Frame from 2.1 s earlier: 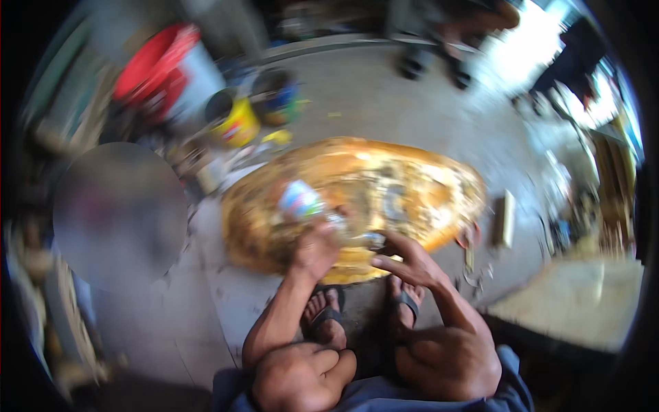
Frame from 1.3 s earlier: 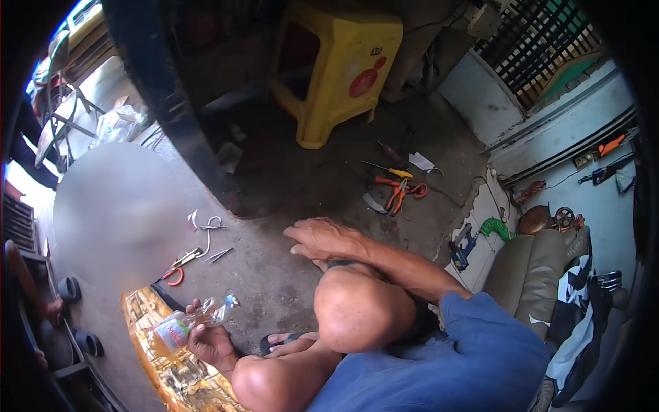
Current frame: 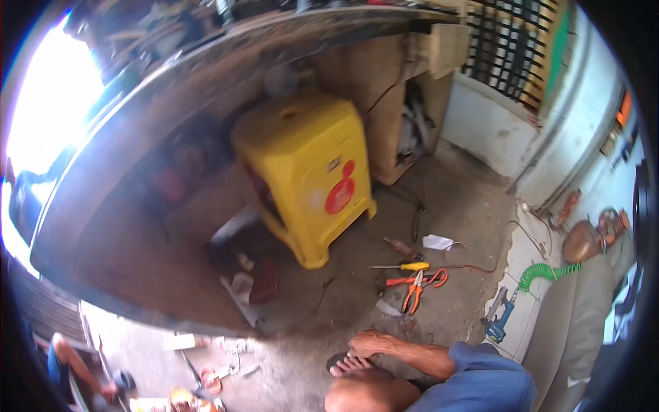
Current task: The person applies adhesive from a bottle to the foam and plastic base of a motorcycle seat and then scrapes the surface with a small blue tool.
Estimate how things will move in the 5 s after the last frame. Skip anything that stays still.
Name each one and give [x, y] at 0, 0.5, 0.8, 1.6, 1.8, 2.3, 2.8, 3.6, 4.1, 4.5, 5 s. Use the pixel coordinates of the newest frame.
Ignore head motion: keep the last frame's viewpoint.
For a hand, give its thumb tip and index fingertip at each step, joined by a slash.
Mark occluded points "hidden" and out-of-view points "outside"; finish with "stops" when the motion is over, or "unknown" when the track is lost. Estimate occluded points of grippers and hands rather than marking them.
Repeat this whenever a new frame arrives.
clear plastic bottle of amber adhesive: [185, 404] outside outside outside outside outside [145, 408] [161, 358] [168, 353] [151, 345] [151, 345]
left hand: [175, 401]/[172, 390] outside outside outside outside outside [138, 409]/[146, 407] [151, 359]/[164, 359] [165, 350]/[173, 357] [154, 304]/[147, 308] [159, 274]/[158, 280]
right hand: [352, 354]/[355, 348] [341, 377]/[349, 372] [344, 364]/[350, 367] [202, 381]/[207, 378] [191, 380]/[198, 377] [156, 304]/[161, 304] [198, 235]/[201, 226] [185, 239]/[192, 238] [185, 238]/[192, 239] [188, 238]/[194, 240] [173, 230]/[178, 228]

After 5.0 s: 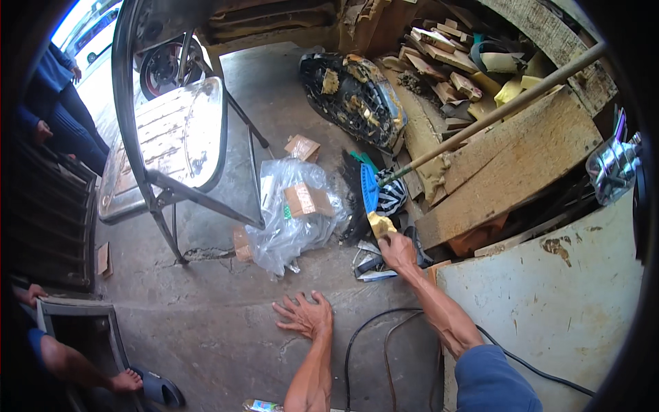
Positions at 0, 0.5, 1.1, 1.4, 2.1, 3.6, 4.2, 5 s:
long teal plastic strip: [477, 49] [479, 37] [449, 31] [382, 202] [315, 410] hidden outside outside
left hand: [313, 295]/[298, 295] [316, 299]/[302, 300] [319, 297]/[306, 298] [324, 292]/[310, 292] [313, 409]/[293, 398] unknown
right hand: [382, 240]/[384, 235] [449, 40]/[455, 41] [429, 48]/[433, 58] [383, 224]/[376, 225] outside unknown

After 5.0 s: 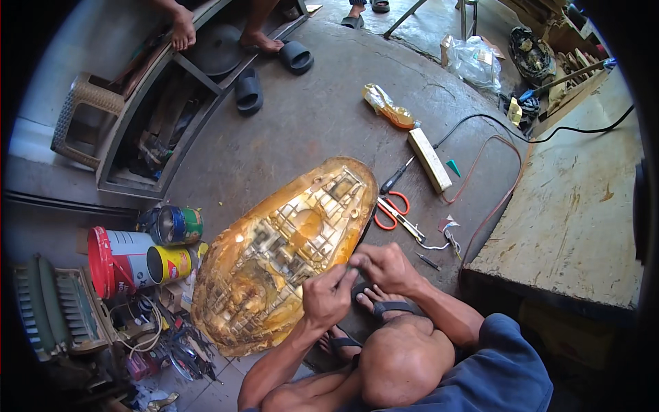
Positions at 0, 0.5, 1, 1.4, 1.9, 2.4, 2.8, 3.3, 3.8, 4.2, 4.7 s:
clear plastic bottle of amber adhesive: [389, 107] [389, 107] [375, 117] [257, 283] [203, 322] [203, 322] [214, 324] [229, 316] stops
long teal plastic strip: [374, 272] [383, 278] [379, 284] stops
small teal plastic scraper: hidden hidden [406, 130] [309, 283] [267, 299] [257, 304] [308, 263] hidden hidden hidden hidden
orange-handled scissors: [389, 209] [389, 209] [389, 209] [389, 209] [389, 209] [389, 209] [389, 209] [392, 209] [420, 223] [421, 229] [421, 229]
left hand: [354, 273]/[348, 275] [362, 294]/[356, 274] [309, 296]/[308, 283] [234, 274]/[248, 270] [166, 327]/[177, 315] [172, 323]/[182, 316] [178, 322]/[199, 329] [197, 309]/[215, 316] [201, 305]/[218, 312] stops
right hand: [358, 258]/[359, 259] [409, 116]/[422, 108] [385, 133]/[395, 132] [307, 305]/[298, 274] [267, 305]/[268, 300] [262, 307]/[262, 304] [312, 265]/[302, 262] [396, 215]/[407, 201] [429, 225]/[442, 218] [441, 249]/[450, 244] [446, 239]/[453, 236]

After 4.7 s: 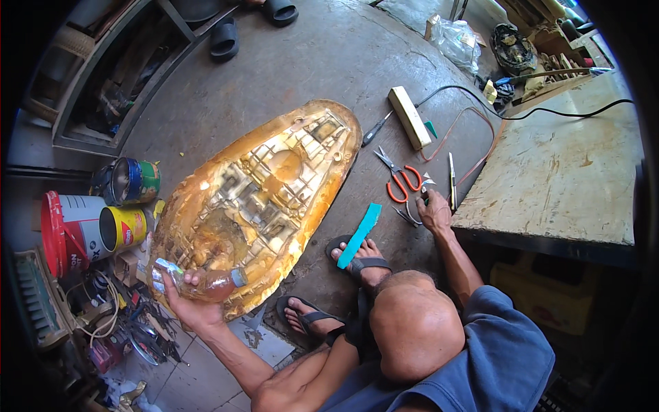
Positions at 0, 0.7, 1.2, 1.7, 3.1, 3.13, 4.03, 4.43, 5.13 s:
clear plastic bottle of amber adhesive: [199, 281] [205, 274] [207, 268] [210, 268] [186, 298] [187, 298] [169, 305] [179, 296] [181, 292]
orange-handled scissors: [398, 177] [398, 177] [398, 177] [398, 177] [272, 280] [272, 280] [273, 310] [273, 300] [359, 213]
slim cream utility knife: [452, 181] [450, 160] [438, 154] [469, 163] [451, 180] stops
left hand: [165, 274]/[181, 278] [169, 267]/[185, 268] [173, 265]/[184, 259] [175, 263]/[186, 258] [150, 305]/[166, 295] [151, 305]/[166, 295] [142, 306]/[160, 297] [148, 297]/[169, 289] [147, 297]/[156, 286]
right hand: [420, 198]/[427, 196] [444, 165]/[451, 171] [437, 166]/[435, 165] [464, 166]/[470, 154] [309, 275]/[272, 270] [308, 275]/[271, 272] [291, 309]/[270, 296] [304, 296]/[276, 286] [362, 219]/[348, 201]

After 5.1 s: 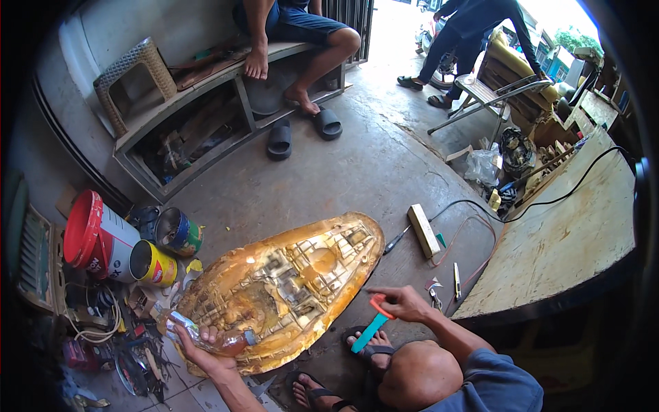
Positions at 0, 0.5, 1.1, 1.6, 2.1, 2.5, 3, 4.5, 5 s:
clear plastic bottle of amber adhesive: [209, 336] [218, 333] [205, 344] [211, 342] [211, 344] [214, 339] [238, 331] [244, 331] [245, 329]
small teal plastic scraper: hidden hidden [382, 264] [392, 261] [272, 332] [272, 331] [288, 244] [362, 286] [375, 241]
orange-handled scissors: [379, 302] [401, 281] [393, 287] stops
left hand: [175, 327]/[186, 322] [180, 323]/[193, 320] [172, 333]/[190, 337] [179, 329]/[202, 340] [171, 337]/[199, 344] [180, 333]/[200, 333] [210, 330]/[221, 322] [220, 327]/[229, 321] [219, 327]/[228, 320]
right hand: [380, 309]/[370, 294] [383, 293]/[378, 283] [399, 252]/[401, 243] [397, 255]/[392, 262] [275, 335]/[277, 334] [272, 336]/[276, 336] [289, 253]/[285, 246] [365, 289]/[368, 286] [374, 243]/[379, 240]

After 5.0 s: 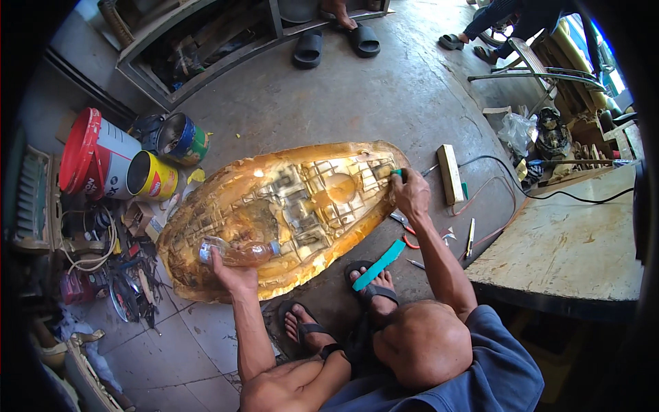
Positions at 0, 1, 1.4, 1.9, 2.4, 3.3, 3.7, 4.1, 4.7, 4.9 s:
small teal plastic scraper: [397, 173] [359, 152] [344, 144] [284, 148] [328, 160] [405, 186] [398, 150] [397, 192] [367, 232] [350, 231]
right hand: [396, 175]/[401, 173] [313, 150]/[321, 155] [341, 145]/[349, 145] [287, 153]/[289, 153] [364, 149]/[366, 149] [412, 191]/[409, 186] [404, 157]/[401, 150] [397, 197]/[401, 193] [369, 233]/[366, 230] [354, 236]/[346, 233]

